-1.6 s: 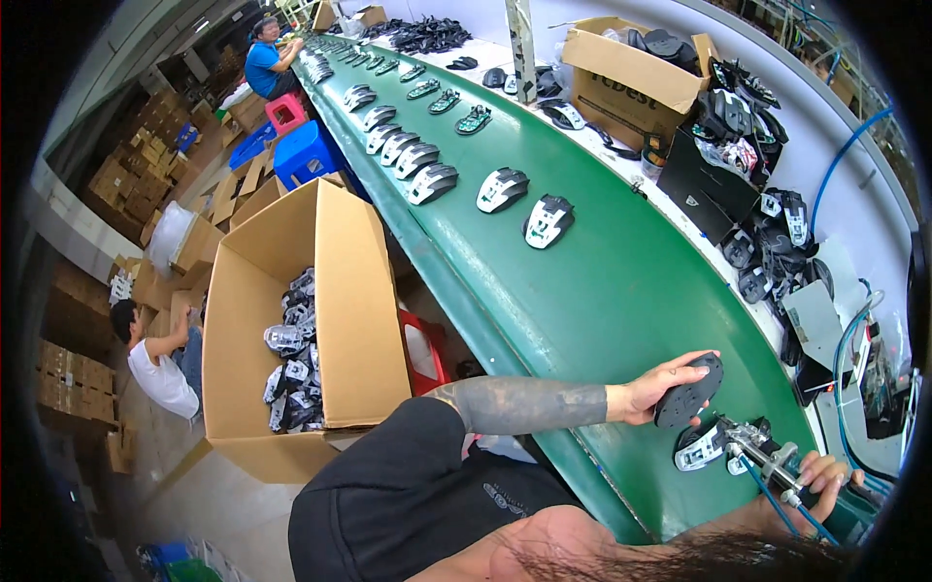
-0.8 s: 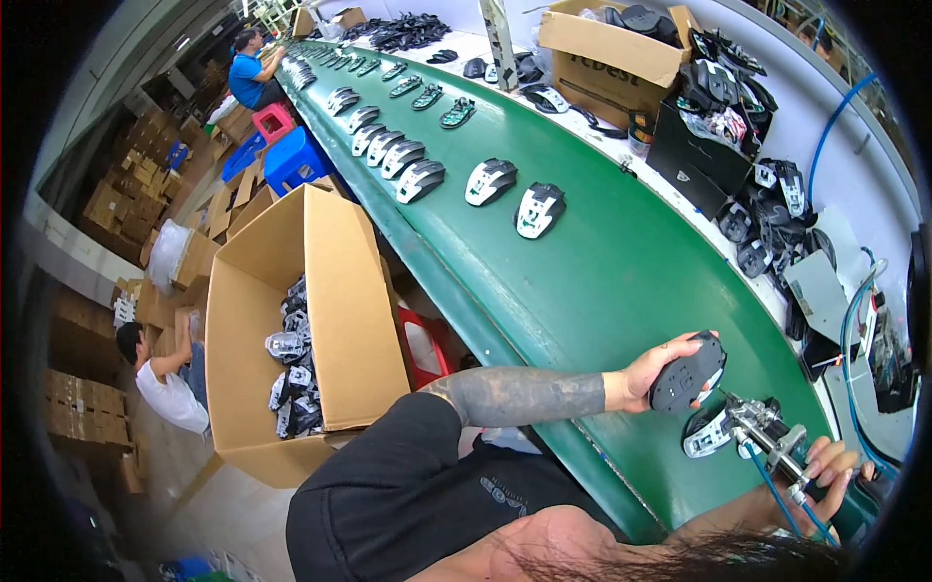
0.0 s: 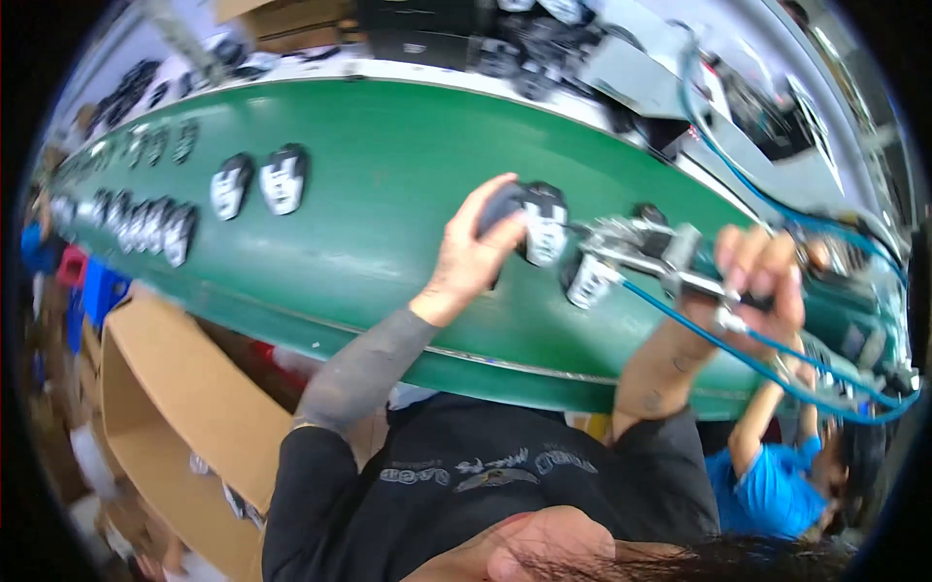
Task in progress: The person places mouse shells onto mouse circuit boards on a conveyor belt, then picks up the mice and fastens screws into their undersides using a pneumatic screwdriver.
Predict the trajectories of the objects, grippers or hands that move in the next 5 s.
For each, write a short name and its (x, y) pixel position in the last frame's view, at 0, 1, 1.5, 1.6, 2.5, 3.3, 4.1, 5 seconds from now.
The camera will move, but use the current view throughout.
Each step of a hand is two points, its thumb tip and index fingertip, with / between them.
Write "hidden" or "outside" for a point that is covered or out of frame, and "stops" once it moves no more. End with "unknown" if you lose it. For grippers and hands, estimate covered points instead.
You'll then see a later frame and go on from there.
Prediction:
green pneumatic screwdriver: (757, 284) (724, 285) (752, 269) (754, 267) (756, 284) (755, 293) (765, 285) (741, 306)
black and white mouse: (498, 226) (445, 225) (458, 214) (457, 215) (523, 244) (525, 250) (510, 227) (499, 212)
left hand: (522, 219)/(517, 185) (560, 278)/(555, 262) (512, 241)/(492, 189) (503, 236)/(488, 194) (507, 214)/(537, 190) (519, 213)/(545, 198) (514, 203)/(517, 174) (494, 195)/(491, 157)
right hand: (791, 283)/(810, 245) (780, 297)/(794, 266) (786, 256)/(790, 229) (784, 256)/(790, 230) (796, 281)/(795, 256) (808, 309)/(823, 269) (803, 281)/(812, 255) (811, 325)/(809, 278)

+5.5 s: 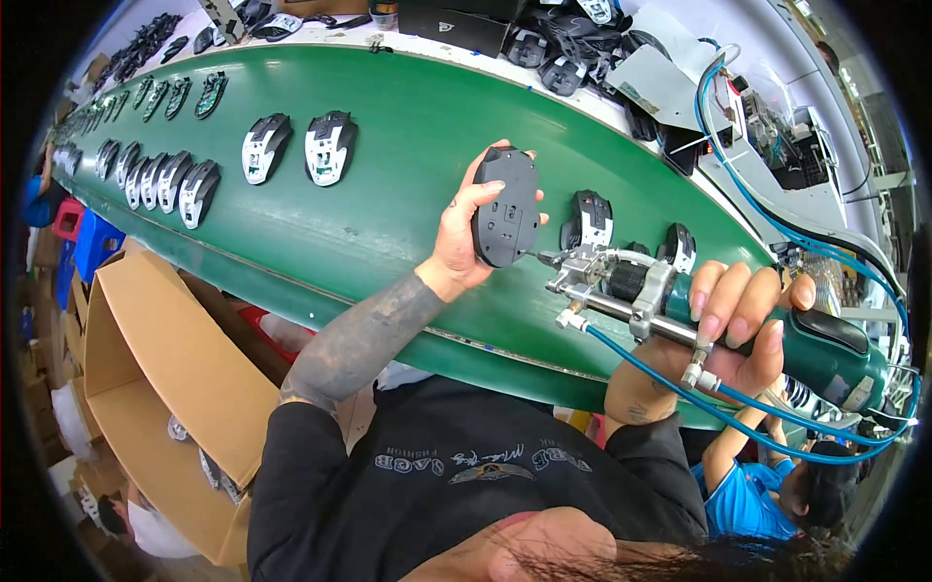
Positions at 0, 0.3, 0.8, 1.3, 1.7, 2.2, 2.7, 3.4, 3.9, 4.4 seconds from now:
green pneumatic screwdriver: (728, 320) (720, 319) (739, 332) (715, 331) (715, 319) (774, 302) (776, 295) (780, 305) (774, 301) (763, 299)
black and white mouse: (504, 207) (501, 208) (493, 205) (514, 223) (512, 217) (537, 200) (526, 191) (547, 194) stops
black and white mouse: (329, 147) (329, 147) (329, 147) (329, 147) (329, 147) (329, 147) (329, 147) (369, 133) (523, 236) (526, 246)
left hand: (496, 188)/(510, 145) (490, 187)/(504, 146) (487, 177)/(493, 146) (508, 198)/(516, 163) (511, 195)/(515, 164) (469, 167)/(520, 154) (521, 199)/(501, 150) (393, 138)/(371, 101) (504, 193)/(539, 172) (510, 203)/(544, 180)
right hand: (776, 337)/(810, 282) (764, 336)/(797, 294) (804, 366)/(835, 315) (771, 367)/(804, 303) (755, 338)/(794, 278) (794, 287)/(815, 236) (796, 286)/(810, 228) (810, 295)/(830, 254) (809, 301)/(835, 264) (790, 287)/(819, 256)

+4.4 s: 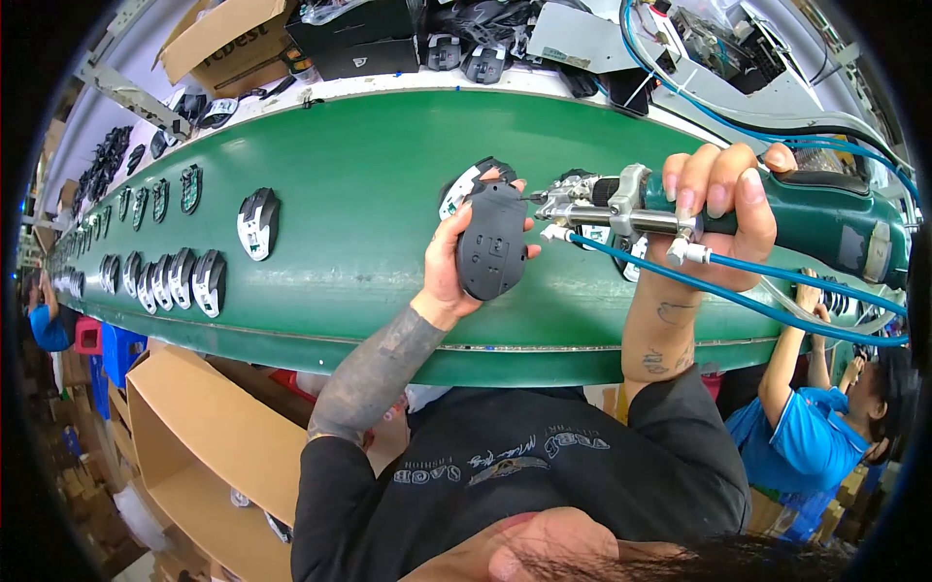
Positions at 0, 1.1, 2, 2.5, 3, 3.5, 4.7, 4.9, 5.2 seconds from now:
green pneumatic screwdriver: (728, 211) (724, 211) (675, 240) (691, 221) (670, 252) (660, 255) (797, 259) (786, 273) (766, 269)
black and white mouse: (491, 240) (500, 253) (439, 212) (429, 202) (456, 219) (457, 219) (421, 193) (400, 161) (441, 181)
left hand: (464, 205)/(495, 173) (485, 215)/(515, 187) (424, 195)/(422, 152) (419, 182)/(416, 152) (441, 197)/(441, 164) (444, 200)/(440, 164) (421, 195)/(422, 153) (415, 171)/(386, 132) (453, 189)/(417, 147)
right hand: (752, 185)/(775, 140) (771, 197)/(790, 152) (747, 248)/(772, 162) (734, 200)/(749, 127) (752, 276)/(772, 168) (748, 286)/(766, 174) (762, 307)/(788, 268) (770, 298)/(785, 273) (758, 286)/(770, 269)

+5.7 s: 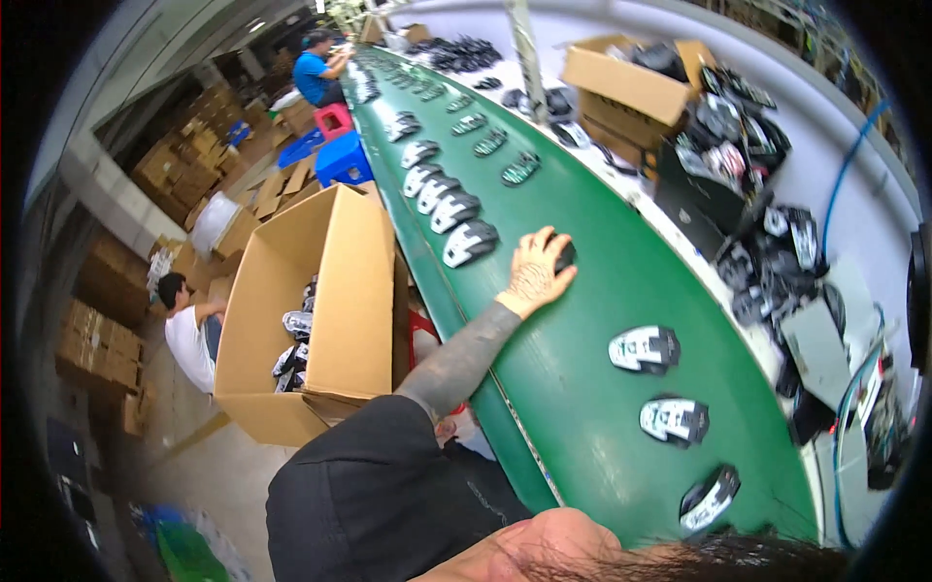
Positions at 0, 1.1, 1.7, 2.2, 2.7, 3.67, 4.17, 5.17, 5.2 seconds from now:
green pneumatic screwdriver: hidden hidden hidden (763, 537) (757, 535) (734, 461) (737, 478) (742, 528) (741, 525)
black and white mouse: (550, 259) (273, 235) (623, 352) (625, 386) (626, 399) (633, 384) (644, 404) (630, 424) (629, 422)
left hand: (571, 272)/(566, 238) (250, 257)/(259, 230) (666, 331)/(679, 318) (655, 364)/(678, 361) (651, 376)/(680, 380) (669, 365)/(687, 361) (681, 379)/(700, 375) (658, 402)/(683, 408) (657, 401)/(682, 408)
right hand: (755, 570)/(779, 561) (825, 473)/(860, 460) (842, 498)/(844, 476) (801, 574)/(828, 528) (796, 574)/(825, 529) unknown

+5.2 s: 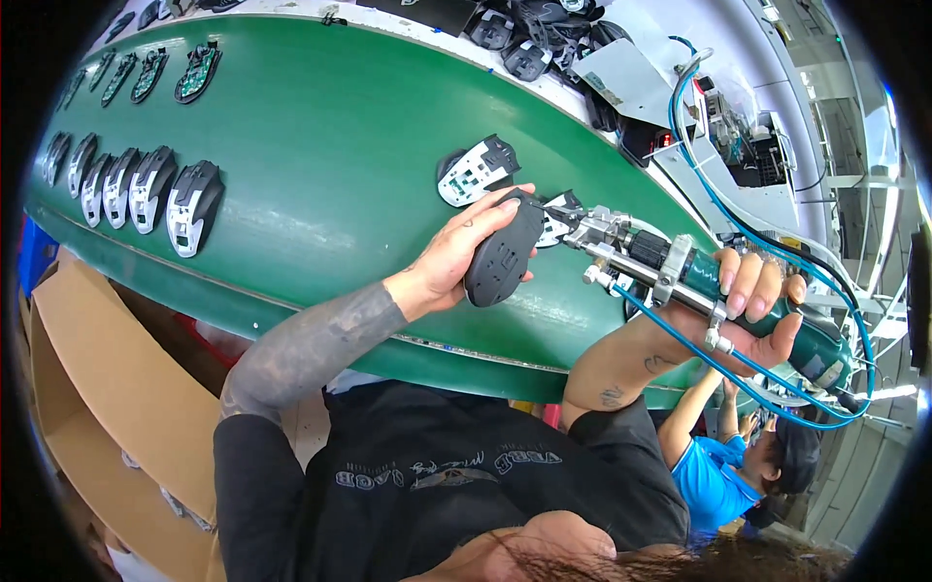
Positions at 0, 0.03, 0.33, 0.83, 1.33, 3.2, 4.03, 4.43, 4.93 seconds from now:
green pneumatic screwdriver: (717, 287) (715, 285) (724, 300) (690, 312) (688, 309) hidden hidden (685, 299) hidden
black and white mouse: (504, 247) (501, 246) (462, 187) (468, 192) (468, 192) (401, 160) stops
black and white mouse shell: (194, 207) (194, 207) (194, 207) (194, 207) (194, 207) (194, 207) (210, 62) (209, 60) (187, 78)
left hand: (510, 202)/(532, 192) (508, 202)/(531, 192) (466, 148)/(474, 129) (463, 163)/(472, 123) (460, 161)/(472, 122) (282, 176)/(236, 142) (236, 64)/(201, 49) (234, 66)/(199, 49) (213, 79)/(179, 68)
right hand: (798, 330)/(807, 288) (798, 332)/(808, 289) (809, 357)/(819, 310) (790, 370)/(801, 301) (786, 366)/(793, 300) (728, 231)/(738, 195) (688, 322)/(724, 313) (700, 332)/(732, 315) unknown

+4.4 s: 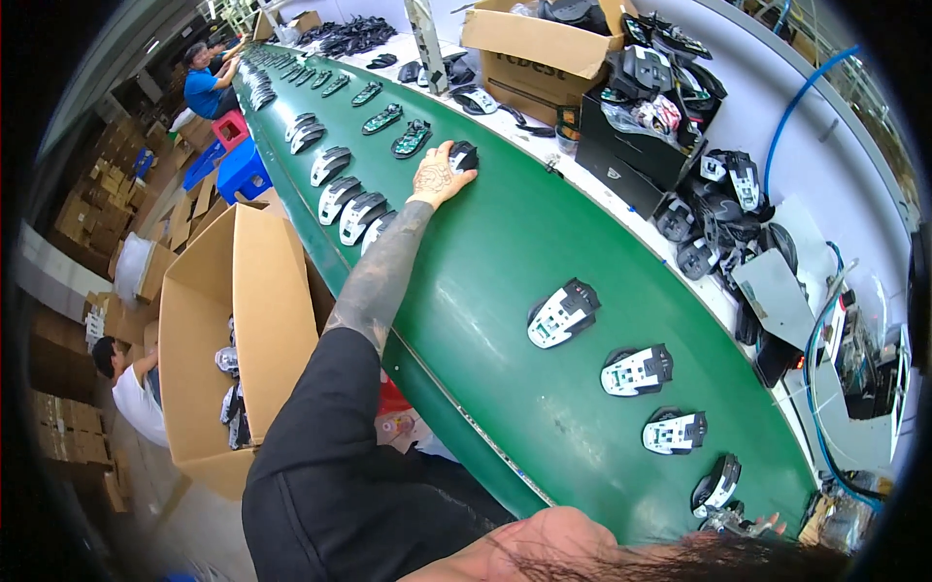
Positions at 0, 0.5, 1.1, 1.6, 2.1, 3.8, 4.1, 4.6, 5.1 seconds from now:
green pneumatic screwdriver: (735, 524) hidden hidden (798, 545) (781, 553) hidden hidden hidden hidden
black and white mouse shell: (456, 159) (435, 164) (479, 223) (485, 230) stops
black and white mouse shell: (377, 231) (377, 231) (377, 231) (377, 231) (409, 216) (440, 190) stops
black and white mouse shell: (361, 215) (361, 215) (361, 215) (361, 215) (361, 215) (361, 215) (361, 215) (387, 134) (396, 119)
mouse base with green circuit board: (460, 169) (439, 173) (491, 229) hidden hidden hidden hidden hidden hidden
mouse base with green circuit board: (412, 138) (412, 138) (412, 138) (412, 138) (412, 138) (445, 200) hidden hidden hidden
left hand: (474, 174)/(450, 142) (455, 176)/(430, 149) (510, 201)/(498, 181) (519, 179)/(500, 164) (432, 222)/(407, 191) (494, 163)/(471, 150) (414, 183)/(391, 171) (403, 149)/(379, 123) (405, 131)/(393, 107)

